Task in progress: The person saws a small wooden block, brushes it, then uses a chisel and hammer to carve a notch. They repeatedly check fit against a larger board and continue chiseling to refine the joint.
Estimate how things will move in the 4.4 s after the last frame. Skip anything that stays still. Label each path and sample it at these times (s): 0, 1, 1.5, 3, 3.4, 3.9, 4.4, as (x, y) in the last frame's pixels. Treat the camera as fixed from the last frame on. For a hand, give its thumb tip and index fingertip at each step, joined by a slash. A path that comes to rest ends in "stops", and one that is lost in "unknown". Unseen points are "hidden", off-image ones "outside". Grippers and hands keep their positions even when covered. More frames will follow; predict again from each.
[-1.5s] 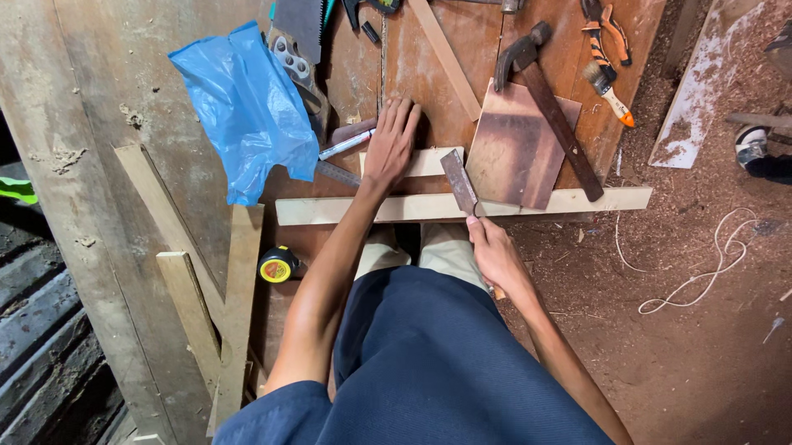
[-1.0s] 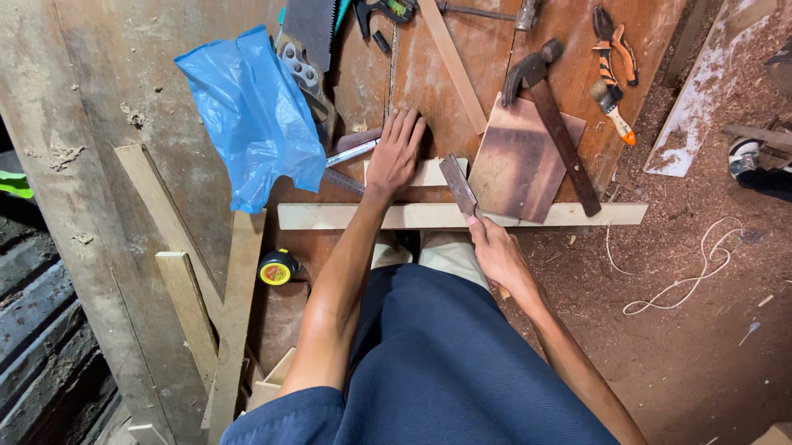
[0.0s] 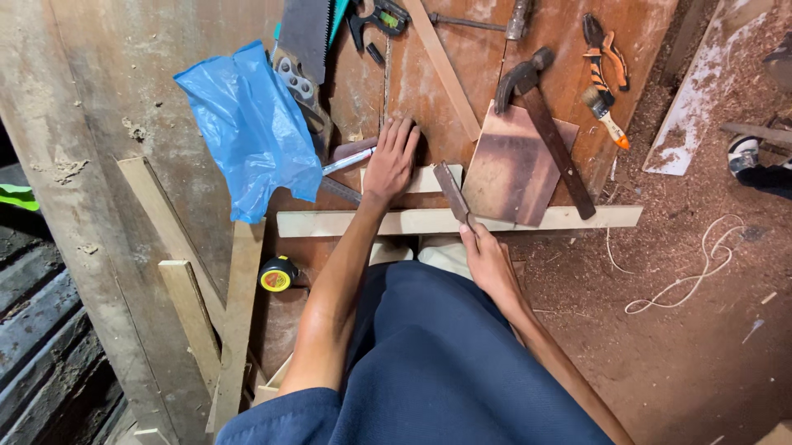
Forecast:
small pale wooden block: (418, 179) (368, 192) (347, 241) (483, 243) (437, 207) (362, 216) (332, 230)
wide chisel with wooden handle: (467, 221) (482, 134) (482, 134) (482, 134) (482, 134) (467, 133) (407, 175)
hand saw: (303, 42) (303, 42) (309, 35) (576, 159) (461, 198) (344, 174) (303, 198)
left hand: (410, 152)/(416, 123) (402, 183)/(406, 166) (345, 254)/(335, 246) (511, 243)/(497, 212) (458, 215)/(461, 193) (382, 236)/(380, 211) (361, 240)/(358, 226)
right hand: (468, 222)/(469, 221) (398, 151)/(400, 145) (293, 137)/(292, 111) (536, 245)/(544, 228) (489, 280)/(481, 268) (470, 167)/(487, 145) (413, 218)/(417, 204)

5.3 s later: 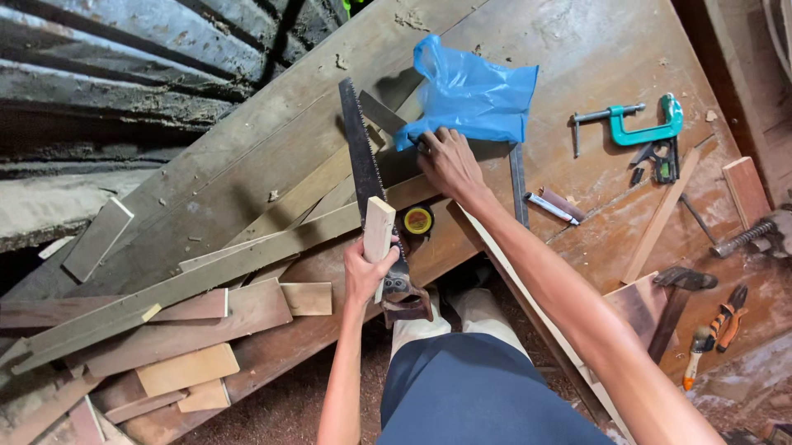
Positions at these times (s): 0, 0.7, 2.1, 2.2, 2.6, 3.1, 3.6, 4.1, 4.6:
small pale wooden block: (377, 237) (547, 232) (357, 265) (366, 264) (502, 239) (586, 279) (563, 266) (538, 236) (560, 265)
hand saw: (369, 188) (576, 193) (338, 217) (351, 216) (521, 195) (622, 244) (593, 229) (574, 197) (599, 231)
claw hammer with dark wooden handle: (668, 324) (668, 324) (415, 164) (416, 173) (421, 149) stops
small paintbrush with orange-tipped handle: (695, 355) (695, 355) (695, 355) (695, 355) (695, 355) (694, 367) (684, 393) (641, 330) (603, 360)
square reddish-brown sheet: (634, 315) (634, 315) (634, 315) (634, 315) (634, 315) (634, 315) (642, 338) (584, 281) (545, 265)
left hand: (396, 249)/(393, 239) (548, 256)/(545, 243) (381, 270)/(378, 263) (389, 270)/(386, 264) (512, 264)/(510, 253) (586, 302)/(578, 290) (567, 291)/(562, 281) (541, 265)/(540, 256) (559, 290)/(557, 280)
right hand: (422, 155)/(426, 141) (641, 303)/(670, 302) (404, 173)/(415, 146) (407, 177)/(417, 149) (604, 273)/(610, 272) (680, 383)/(690, 384) (642, 370)/(658, 389) (599, 322)/(616, 339) (602, 372)/(592, 373)

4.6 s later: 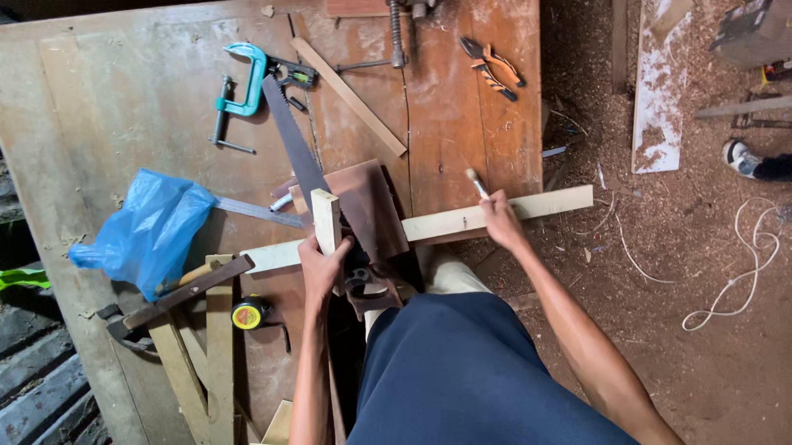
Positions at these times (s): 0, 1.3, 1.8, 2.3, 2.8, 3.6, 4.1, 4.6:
small pale wooden block: (327, 227) (461, 178) (461, 175) (455, 181) (412, 206) (417, 205) (424, 201) (382, 243)
hand saw: (311, 180) (454, 128) (457, 128) (447, 133) (395, 162) (402, 161) (410, 158) (356, 207)
small paintbrush with orange-tipped handle: (481, 190) (542, 140) (541, 202) (547, 175) (542, 127) (496, 142) (478, 157) (461, 178)
orange and black pliers: (490, 67) (490, 67) (490, 67) (490, 67) (490, 67) (490, 67) (490, 67) (516, 45)
left hand: (348, 239)/(344, 232) (481, 191)/(472, 187) (482, 190)/(472, 187) (476, 196)/(468, 192) (436, 215)/(426, 213) (439, 215)/(429, 212) (445, 214)/(434, 211) (407, 251)/(398, 254)
right hand: (488, 200)/(489, 206) (550, 150)/(537, 160) (557, 208)/(547, 217) (555, 190)/(549, 194) (538, 139)/(534, 143) (500, 154)/(496, 160) (492, 166)/(488, 171) (513, 84)/(543, 40)

